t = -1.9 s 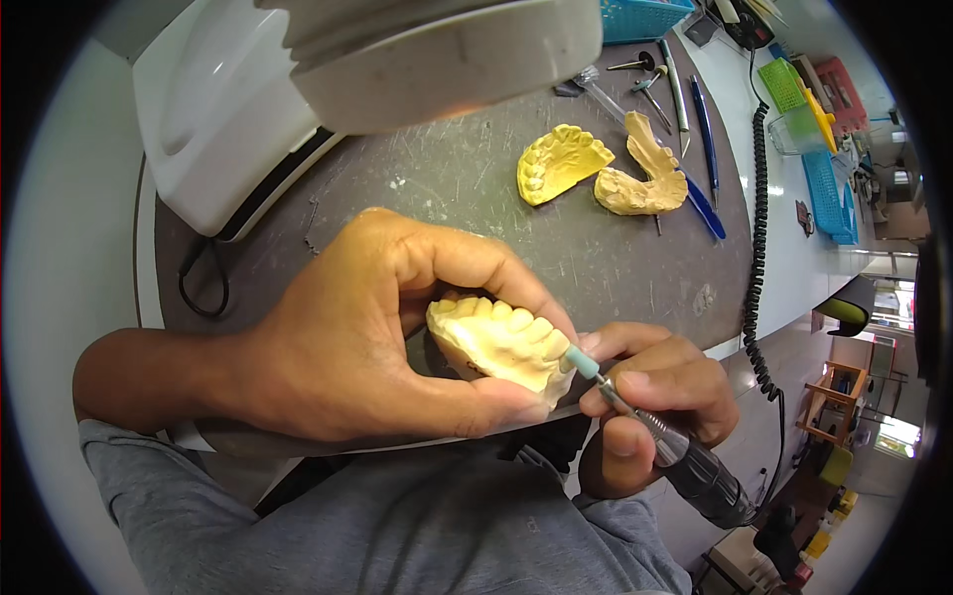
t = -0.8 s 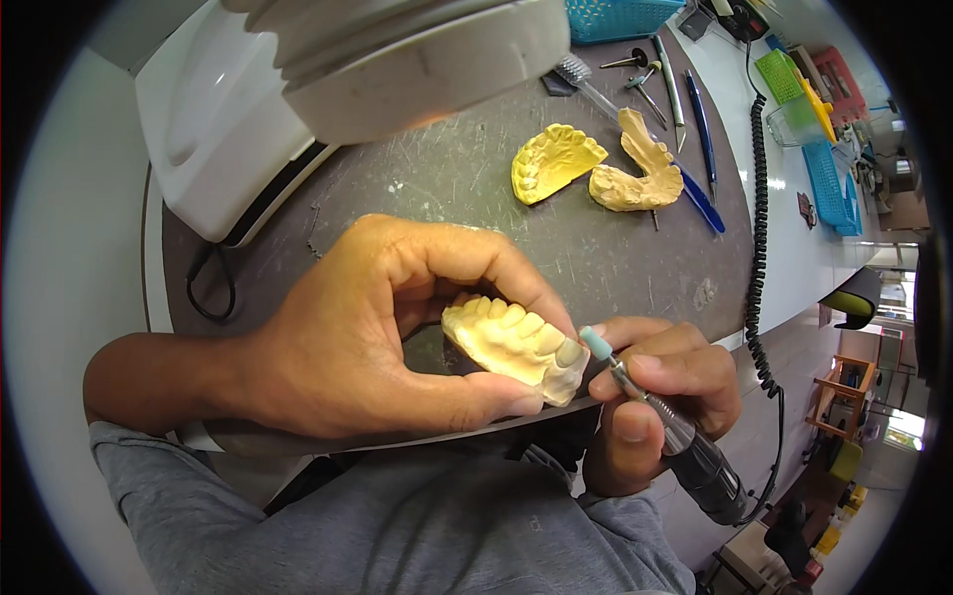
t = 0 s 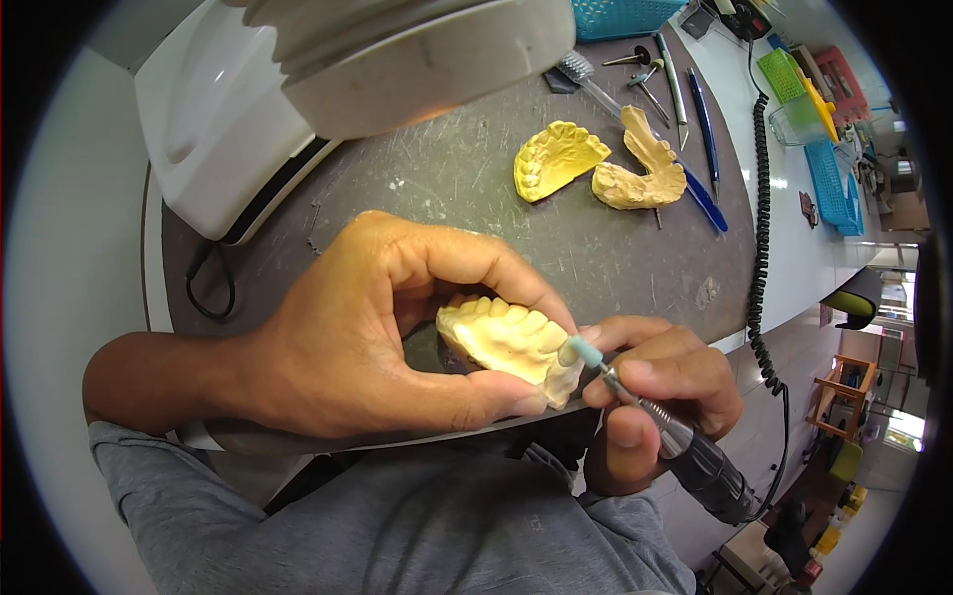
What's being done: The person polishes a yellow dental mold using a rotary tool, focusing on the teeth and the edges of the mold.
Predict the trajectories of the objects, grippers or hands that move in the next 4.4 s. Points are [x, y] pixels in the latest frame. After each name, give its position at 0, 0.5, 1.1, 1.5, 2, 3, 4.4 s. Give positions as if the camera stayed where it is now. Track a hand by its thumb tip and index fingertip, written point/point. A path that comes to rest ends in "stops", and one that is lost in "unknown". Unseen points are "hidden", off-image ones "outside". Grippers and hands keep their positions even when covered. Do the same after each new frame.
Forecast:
pale yellow dental mold with crown: [509, 344] [509, 343] [517, 344] [513, 347] [522, 314] stops
black and silver rotary tool: [681, 443] [678, 446] [679, 439] [671, 449] [664, 428] [660, 399] [665, 397]
left hand: [522, 412]/[554, 332] [521, 416]/[553, 334] [519, 415]/[549, 328] [517, 419]/[541, 331] [537, 379]/[547, 252] [521, 355]/[532, 251] [524, 364]/[535, 251]
right hand: [598, 409]/[635, 364] [592, 423]/[625, 374] [603, 403]/[639, 361] [600, 417]/[664, 366] [606, 380]/[674, 337] [551, 366]/[632, 296] [560, 359]/[639, 291]

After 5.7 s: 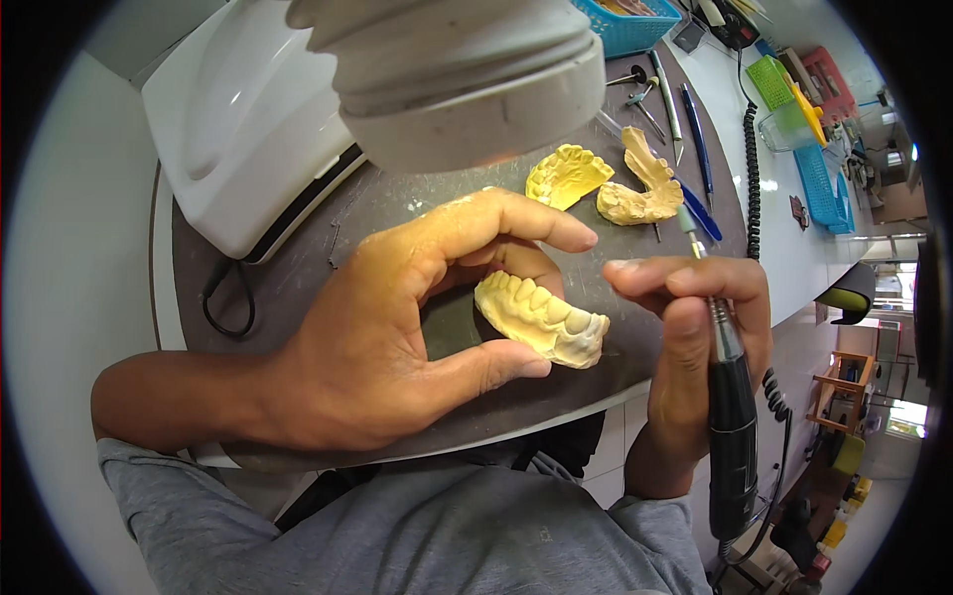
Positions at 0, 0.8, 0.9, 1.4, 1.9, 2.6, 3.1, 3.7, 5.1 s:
pale yellow dental mold with crown: [542, 320] [558, 281] [542, 276] [549, 303] [563, 302] [563, 313] [564, 314] [564, 314] [557, 334]
black and silver rotary tool: [728, 373] [694, 394] [670, 405] [696, 388] [695, 395] [687, 395] [688, 395] [687, 397] [704, 468]
left hand: [548, 378]/[573, 235] [547, 366]/[517, 195] [551, 357]/[522, 201] [512, 230]/[558, 239] [532, 287]/[562, 232] [530, 296]/[559, 255] [527, 297]/[557, 257] [531, 295]/[558, 257] [563, 361]/[583, 293]
right hand: [677, 310]/[678, 275] [591, 325]/[657, 310] [568, 333]/[638, 322] [598, 311]/[674, 289] [600, 323]/[677, 309] [596, 329]/[672, 316] [595, 333]/[671, 319] [594, 333]/[670, 321] [638, 431]/[661, 377]

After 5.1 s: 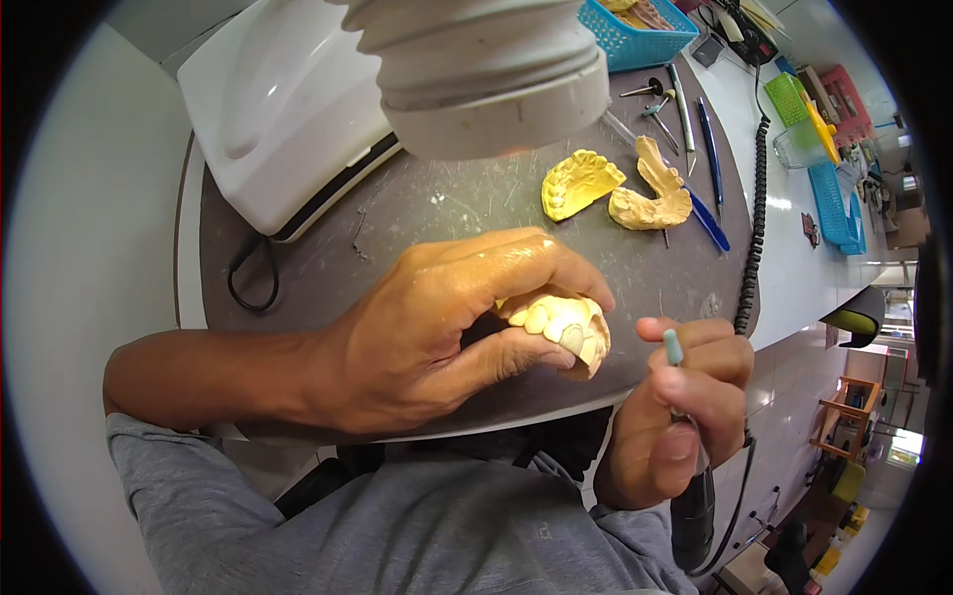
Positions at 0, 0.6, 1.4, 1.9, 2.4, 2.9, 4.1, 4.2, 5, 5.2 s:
pale yellow dental mold with crown: [560, 326] [559, 358] [557, 323] [578, 305] [528, 323] [546, 321] [535, 336] stops
black and silver rotary tool: [692, 461] [671, 444] [662, 456] [686, 395] [669, 437] [698, 415] [679, 425] stops
left hand: [563, 350]/[586, 290] [574, 367]/[588, 331] [565, 366]/[587, 310] [561, 308]/[607, 237] [544, 400]/[576, 290] [550, 395]/[591, 305] [539, 404]/[580, 324] stops
right hand: [631, 421]/[654, 371] [607, 424]/[676, 380] [599, 453]/[671, 398] [614, 310]/[672, 284] [632, 399]/[678, 360] [629, 388]/[683, 336] [604, 417]/[654, 365] [609, 413]/[656, 361] stops

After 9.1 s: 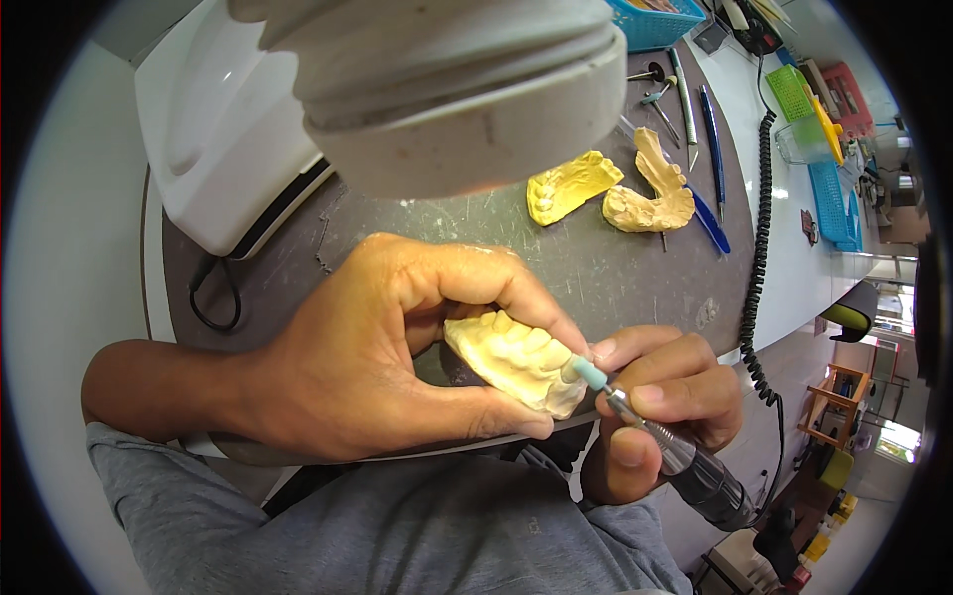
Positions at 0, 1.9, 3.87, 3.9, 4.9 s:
pale yellow dental mold with crown: [517, 358] [520, 358] [520, 351] [520, 351] [521, 336]
left hand: [528, 432]/[564, 352] [528, 430]/[563, 351] [526, 428]/[562, 345] [526, 429]/[563, 345] [539, 410]/[566, 311]
right hand: [603, 436]/[648, 387] [621, 428]/[655, 384] [611, 423]/[651, 378] [612, 422]/[653, 377] [636, 411]/[673, 356]

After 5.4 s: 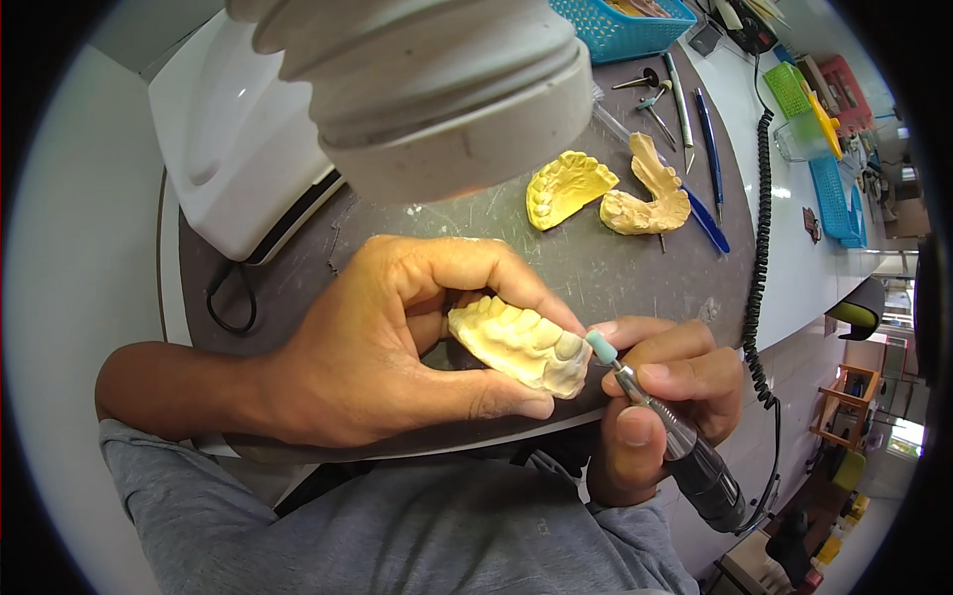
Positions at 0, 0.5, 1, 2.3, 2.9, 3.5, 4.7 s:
right hand: [613, 411]/[655, 364] [605, 416]/[646, 370] [611, 411]/[650, 366] [602, 409]/[646, 368] [603, 413]/[645, 370] [592, 419]/[639, 372] [600, 407]/[643, 364]

